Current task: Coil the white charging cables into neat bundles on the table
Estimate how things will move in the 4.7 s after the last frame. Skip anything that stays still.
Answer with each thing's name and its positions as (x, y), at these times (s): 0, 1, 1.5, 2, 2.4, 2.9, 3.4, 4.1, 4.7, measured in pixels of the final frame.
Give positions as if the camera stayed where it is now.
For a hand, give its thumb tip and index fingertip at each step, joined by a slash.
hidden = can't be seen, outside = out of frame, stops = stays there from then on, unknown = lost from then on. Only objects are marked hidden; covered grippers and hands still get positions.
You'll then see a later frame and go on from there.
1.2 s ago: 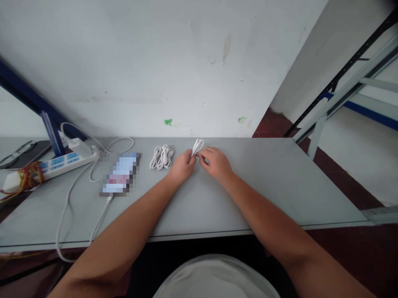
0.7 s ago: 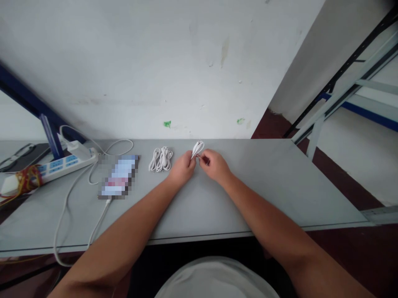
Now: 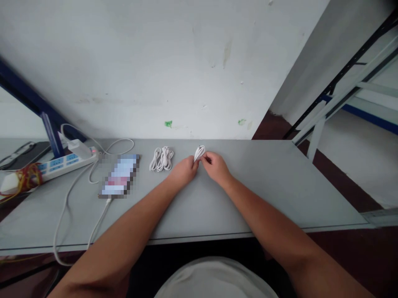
right hand: (202, 159)/(204, 164) (218, 163)/(220, 166) (203, 157)/(202, 159) (202, 159)/(198, 159) (203, 158)/(201, 157) (202, 157)/(203, 158) (204, 156)/(205, 156) (203, 158)/(203, 154) (202, 159)/(202, 158)

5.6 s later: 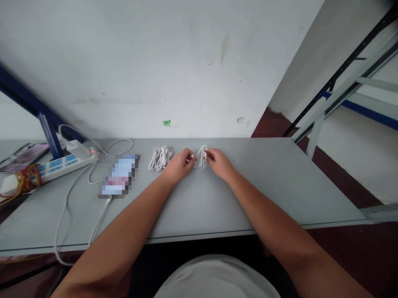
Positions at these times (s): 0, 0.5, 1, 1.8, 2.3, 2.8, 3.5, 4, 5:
right hand: (206, 156)/(203, 155) (204, 155)/(201, 157) (203, 156)/(200, 156) (200, 159)/(203, 156) (198, 160)/(200, 162) (201, 159)/(199, 158) (200, 159)/(201, 159) (203, 162)/(203, 162) (207, 159)/(207, 158)

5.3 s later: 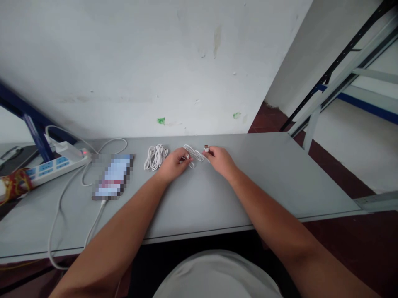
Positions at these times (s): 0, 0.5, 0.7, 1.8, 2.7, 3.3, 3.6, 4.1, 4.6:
left hand: (193, 159)/(190, 162) (193, 157)/(189, 161) (191, 156)/(188, 161) (194, 158)/(189, 162) (194, 158)/(190, 162) (193, 158)/(191, 161) (193, 157)/(189, 161) (194, 155)/(193, 157) (190, 150)/(189, 153)
right hand: (204, 153)/(206, 158) (201, 155)/(202, 159) (200, 155)/(198, 155) (200, 157)/(202, 164) (199, 159)/(203, 165) (198, 157)/(198, 165) (202, 158)/(198, 155) (203, 157)/(202, 154) (202, 153)/(201, 152)

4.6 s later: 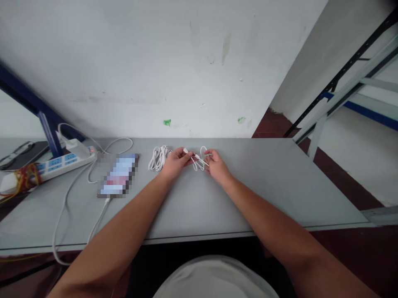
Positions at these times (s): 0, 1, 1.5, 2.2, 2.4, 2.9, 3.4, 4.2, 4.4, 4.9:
white charging cable: (199, 160) (199, 160) (200, 158) (200, 159) (201, 158) (199, 158) (200, 160) (196, 153) stops
left hand: (194, 153)/(192, 155) (196, 160)/(194, 162) (198, 163)/(202, 165) (199, 170)/(205, 173) (198, 166)/(203, 168) (194, 159)/(195, 158) (195, 160)/(199, 161) (191, 157)/(195, 159) (191, 156)/(194, 160) (192, 155)/(195, 155)
right hand: (205, 156)/(204, 154) (205, 163)/(203, 168) (209, 167)/(212, 173) (208, 174)/(210, 179) (208, 168)/(211, 174) (205, 162)/(209, 169) (208, 162)/(209, 168) (209, 159)/(206, 162) (210, 159)/(207, 161) (207, 157)/(205, 161)

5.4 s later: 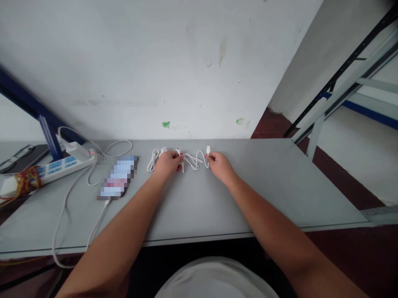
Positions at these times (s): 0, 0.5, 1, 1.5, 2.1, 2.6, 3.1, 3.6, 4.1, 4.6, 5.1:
white charging cable: (194, 161) (193, 160) (190, 160) (193, 154) (190, 150) (193, 149) (196, 151) (204, 154) stops
left hand: (184, 157)/(184, 162) (186, 159)/(183, 164) (191, 158)/(188, 162) (192, 154)/(192, 156) (188, 150)/(193, 153) (196, 155)/(200, 154) unknown
right hand: (206, 157)/(205, 162) (204, 160)/(202, 159) (190, 168)/(189, 170) (194, 165)/(188, 155) (191, 171)/(188, 151) (195, 168)/(191, 151) (199, 159)/(198, 146) (199, 153)/(200, 157) (201, 152)/(205, 159) stops

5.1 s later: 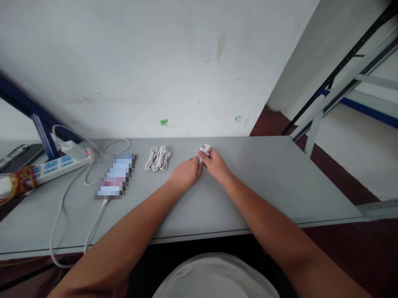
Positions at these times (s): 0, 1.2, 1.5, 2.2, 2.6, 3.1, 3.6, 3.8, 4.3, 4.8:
white charging cable: (204, 153) (203, 153) (194, 148) (198, 149) (204, 154) (202, 153) (200, 153) (200, 152) (200, 151) (203, 152)
left hand: (202, 164)/(198, 166) (202, 159)/(199, 169) (194, 153)/(193, 162) (197, 156)/(196, 166) (202, 161)/(199, 170) (199, 159)/(198, 169) (197, 158)/(195, 168) (197, 157)/(195, 167) (198, 157)/(196, 166) (200, 162)/(198, 165)
right hand: (200, 151)/(202, 156) (202, 149)/(206, 157) (221, 155)/(218, 154) (206, 157)/(208, 161) (203, 158)/(204, 161) (202, 157)/(202, 159) (200, 157)/(200, 160) (200, 157)/(201, 160) (200, 152)/(198, 159) (196, 151)/(198, 158)

